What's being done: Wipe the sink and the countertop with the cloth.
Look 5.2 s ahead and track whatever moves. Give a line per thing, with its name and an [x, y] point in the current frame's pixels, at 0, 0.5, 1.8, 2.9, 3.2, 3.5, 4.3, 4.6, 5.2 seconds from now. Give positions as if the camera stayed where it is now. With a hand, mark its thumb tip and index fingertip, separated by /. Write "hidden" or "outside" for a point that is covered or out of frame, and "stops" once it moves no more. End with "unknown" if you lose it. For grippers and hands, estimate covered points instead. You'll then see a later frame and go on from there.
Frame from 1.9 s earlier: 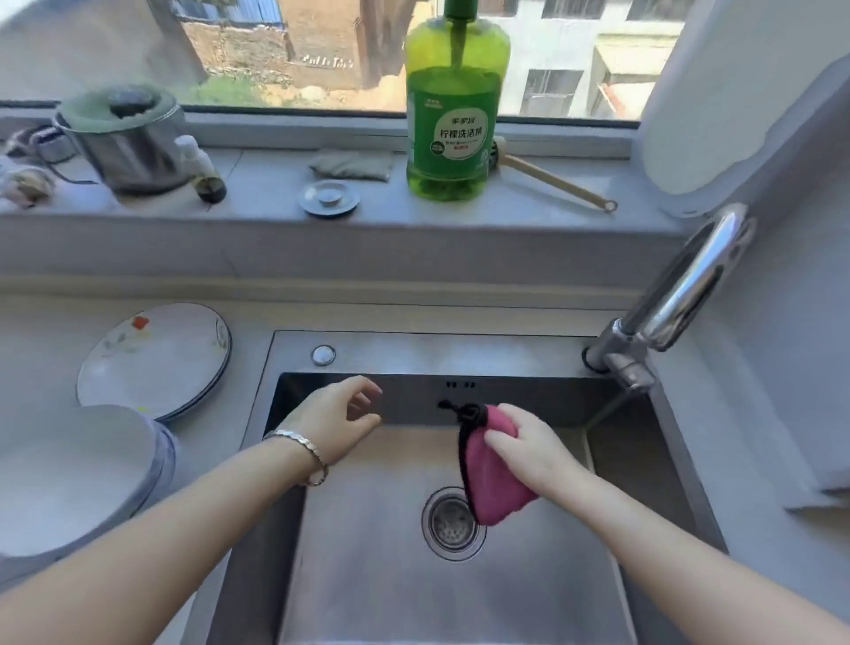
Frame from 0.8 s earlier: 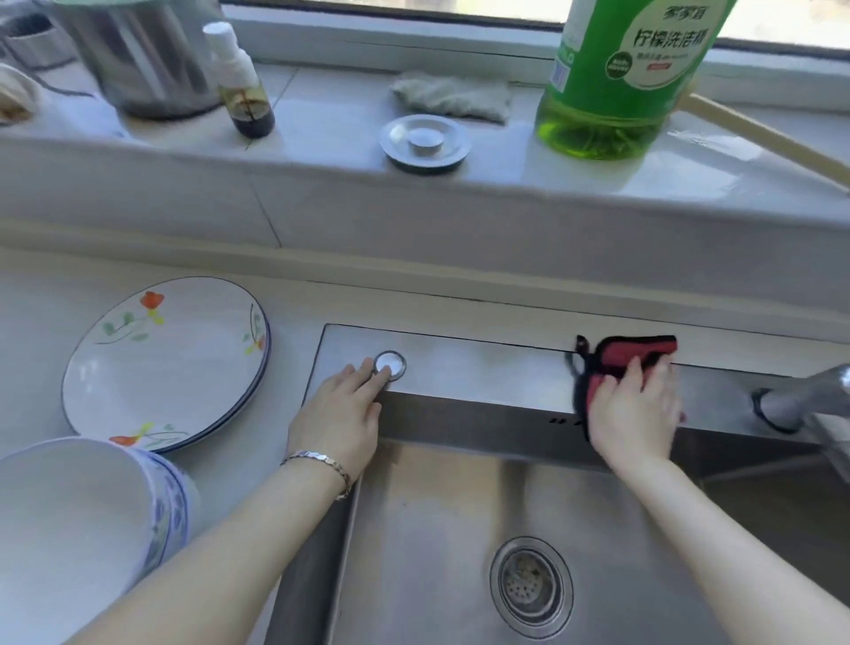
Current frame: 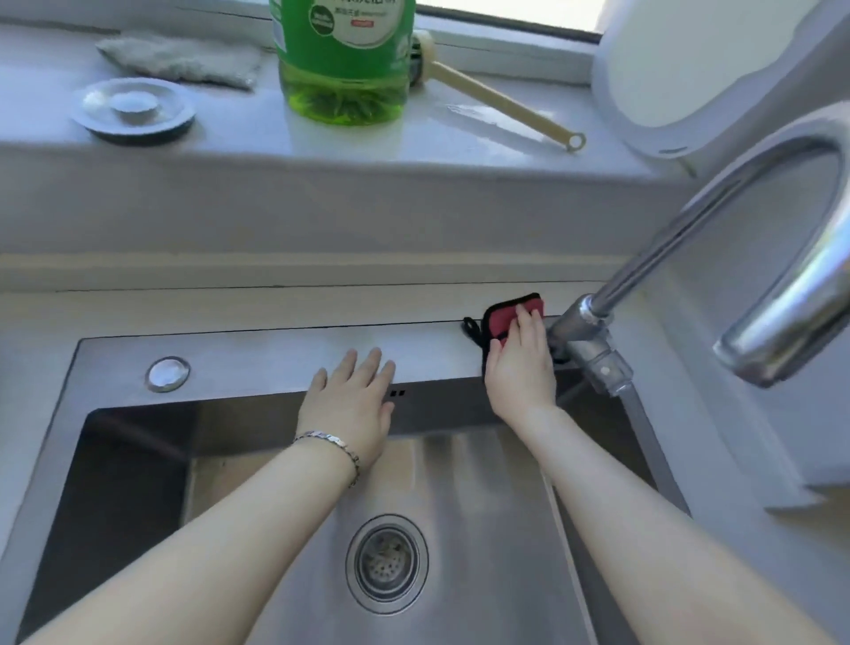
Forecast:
pink cloth with black trim: [510, 332] [526, 405] [620, 308] [698, 467] [727, 577] outside outside outside outside
left hand: [389, 389]/[392, 346] [411, 391]/[397, 356] [517, 402]/[506, 343] [497, 580]/[505, 582] [515, 636]/[508, 608] outside outside outside outside
right hand: [501, 336]/[523, 310] [525, 415]/[524, 400] [630, 327]/[607, 294] [683, 488]/[672, 441] [748, 635]/[696, 584] [840, 614]/[832, 558] outside outside outside

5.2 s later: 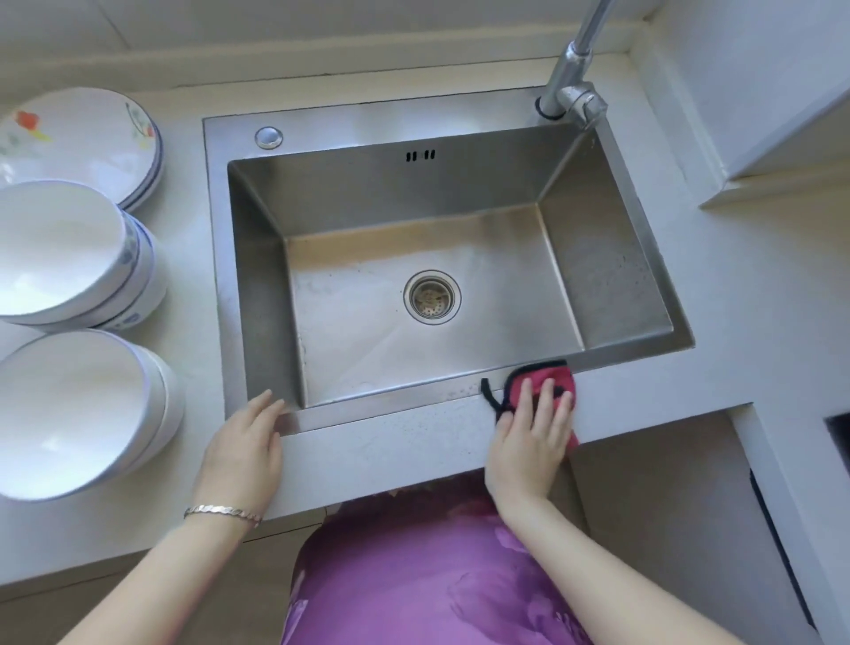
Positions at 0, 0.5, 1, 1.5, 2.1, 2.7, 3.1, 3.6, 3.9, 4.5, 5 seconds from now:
pink cloth with black trim: [539, 398] [492, 369] [235, 381] [231, 384] [291, 457] [225, 182] [214, 184] [294, 174] [342, 210] outside outside
left hand: [261, 442]/[274, 410] [220, 496]/[216, 451] [133, 496]/[71, 493] [127, 490]/[56, 484] [214, 543]/[178, 503] [262, 366]/[250, 341] [263, 383]/[244, 335] [239, 342]/[218, 295] [319, 237]/[305, 221] outside outside
right hand: [506, 417]/[526, 384] [474, 383]/[481, 353] [252, 416]/[222, 384] [246, 411]/[203, 400] [283, 507]/[264, 495] [208, 182]/[202, 164] [204, 191]/[189, 175] [271, 155]/[276, 151] [311, 180]/[311, 176] [587, 41]/[578, 8] outside

